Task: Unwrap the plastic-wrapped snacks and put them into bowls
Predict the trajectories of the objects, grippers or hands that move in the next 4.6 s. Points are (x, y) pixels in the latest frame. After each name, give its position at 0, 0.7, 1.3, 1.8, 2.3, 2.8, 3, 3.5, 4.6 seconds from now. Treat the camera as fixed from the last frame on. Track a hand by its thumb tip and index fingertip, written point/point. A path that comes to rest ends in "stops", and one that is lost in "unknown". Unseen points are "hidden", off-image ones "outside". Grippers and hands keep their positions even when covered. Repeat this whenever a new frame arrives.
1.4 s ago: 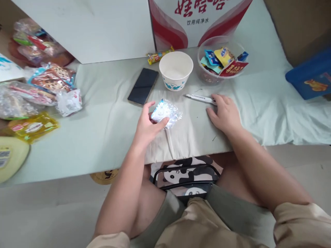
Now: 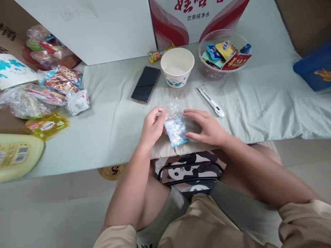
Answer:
blue snack packet: (176, 132) (183, 115) (181, 124) (180, 124) (185, 129) (190, 128) (190, 127) (210, 107) (232, 43)
clear plastic wrap: (174, 124) (169, 115) (166, 121) (174, 124) (175, 126) (173, 133) (170, 134) (174, 122) (180, 121)
left hand: (166, 111)/(167, 117) (148, 115)/(148, 114) (145, 122)/(141, 107) (165, 121)/(154, 103) (170, 113)/(166, 119) (179, 121)/(178, 126) (173, 118)/(171, 126) (153, 108)/(153, 114) (156, 110)/(152, 114)
right hand: (185, 133)/(181, 116) (201, 116)/(197, 107) (201, 129)/(190, 129) (197, 136)/(191, 115) (183, 135)/(177, 120) (182, 134)/(176, 122) (181, 138)/(175, 122) (206, 108)/(209, 100) outside/(251, 31)

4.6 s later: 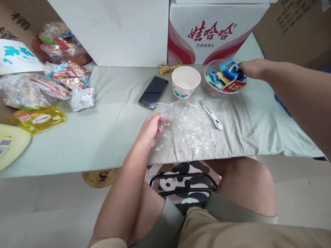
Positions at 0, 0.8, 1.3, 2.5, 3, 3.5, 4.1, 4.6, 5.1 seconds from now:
clear plastic wrap: (185, 129) (184, 129) (174, 129) (186, 131) (183, 127) (187, 144) (184, 136) (178, 127) (180, 129)
left hand: (164, 116)/(160, 120) (161, 117)/(160, 121) (150, 117)/(147, 113) (157, 126)/(154, 127) (150, 117)/(151, 114) (161, 121)/(163, 117) (152, 106)/(157, 108) (156, 104)/(166, 106) (177, 124)/(173, 120)
right hand: (247, 43)/(246, 64) (229, 85)/(222, 84) (193, 142)/(185, 124) (210, 125)/(213, 118) (214, 116)/(216, 112) (203, 115)/(192, 117) (192, 128)/(195, 131) (186, 128)/(183, 127) (193, 120)/(186, 118)

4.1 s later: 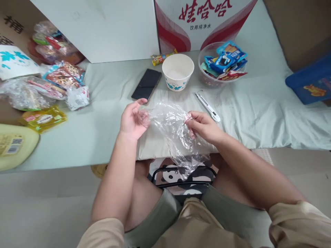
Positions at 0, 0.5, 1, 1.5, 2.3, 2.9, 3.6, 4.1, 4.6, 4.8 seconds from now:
clear plastic wrap: (174, 131) (168, 122) (171, 123) (174, 124) (178, 126) (176, 120) (178, 121) (178, 123) (172, 120) (174, 113)
left hand: (140, 101)/(147, 103) (139, 99)/(155, 100) (167, 118)/(164, 115) (159, 118)/(162, 125) (165, 128)/(156, 116) (167, 116)/(166, 113) (163, 114)/(161, 111) (155, 115)/(155, 117) (160, 118)/(151, 110) (155, 113)/(150, 113)
right hand: (181, 123)/(186, 126) (177, 123)/(175, 122) (184, 114)/(179, 112) (193, 111)/(189, 126) (188, 117)/(188, 104) (185, 114)/(186, 113) (186, 115)/(185, 117) (189, 115)/(187, 112) (186, 121)/(189, 113) (189, 115)/(193, 108)

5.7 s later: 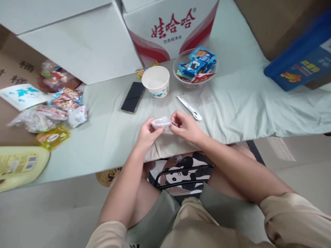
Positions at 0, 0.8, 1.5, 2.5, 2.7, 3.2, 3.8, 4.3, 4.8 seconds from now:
clear plastic wrap: (162, 123) (160, 98) (159, 82) stops
white utility knife: (190, 108) (190, 108) (190, 108) (190, 108) (190, 108) (190, 108) (190, 108) (187, 106) (167, 116)
white snack packet: (78, 116) hidden hidden (83, 117) (85, 116) (109, 125) (161, 120) (147, 117) (150, 119)
clear plastic wrap: (78, 116) hidden hidden (83, 117) (85, 116) (109, 125) (161, 120) (149, 116) (152, 119)
right hand: (169, 127)/(173, 123) (169, 122)/(165, 123) (167, 128)/(161, 129) (167, 137)/(163, 139) (167, 138)/(163, 139) (163, 135)/(160, 132) (164, 121)/(167, 107) (190, 112)/(192, 108) (174, 119)/(173, 116)

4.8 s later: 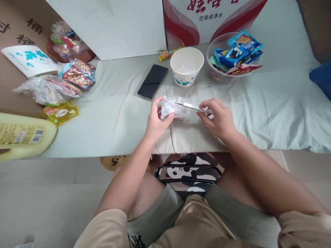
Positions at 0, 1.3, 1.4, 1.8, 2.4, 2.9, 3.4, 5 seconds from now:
white utility knife: (194, 107) (224, 102) stops
white snack packet: (172, 108) (185, 119) (178, 117) (177, 108) (176, 110) (176, 123) (175, 124) (222, 41)
clear plastic wrap: (174, 108) (184, 118) (174, 115) (179, 109) (178, 110) (176, 124) (175, 129) (181, 109)
left hand: (174, 114)/(165, 98) (176, 112)/(178, 114) (162, 104)/(166, 106) (153, 109)/(147, 96) (155, 112)/(155, 114) (158, 121)/(150, 133) (166, 129)/(165, 123) (163, 102)/(160, 105)
right hand: (198, 112)/(196, 109) (195, 122)/(191, 111) (189, 125)/(186, 119) (218, 110)/(212, 106) (203, 112)/(201, 116) (191, 136)/(195, 141) (187, 131)/(179, 117) (220, 21)/(239, 26)

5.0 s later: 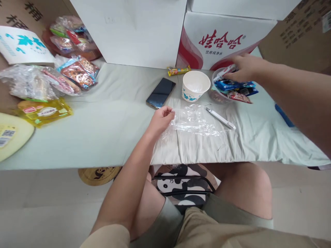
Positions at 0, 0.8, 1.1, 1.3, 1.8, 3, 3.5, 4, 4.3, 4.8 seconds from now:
white snack packet: (224, 72) (230, 69) stops
clear plastic wrap: (192, 121) (188, 126) (192, 127) (190, 125) (185, 133) (186, 131) (189, 129) (189, 132) (190, 122) (182, 125)
red and cream snack packet: (239, 97) (239, 97) (239, 97) (239, 97) (239, 97) (228, 91) (232, 92) stops
left hand: (175, 113)/(173, 115) (181, 119)/(178, 121) (180, 119)/(178, 121) (176, 115)/(175, 117) (172, 113)/(171, 115) (172, 114)/(170, 115) (180, 119)/(175, 109) (159, 111)/(152, 104) (185, 163)/(192, 146) (158, 127)/(157, 128)
right hand: (225, 59)/(235, 65) (194, 142)/(188, 141) (194, 147)/(189, 136) (195, 145)/(192, 146) (242, 109)/(243, 99) (237, 93)/(240, 82) (180, 152)/(174, 136) (178, 156)/(177, 138) (190, 144)/(187, 129) (203, 142)/(199, 141)

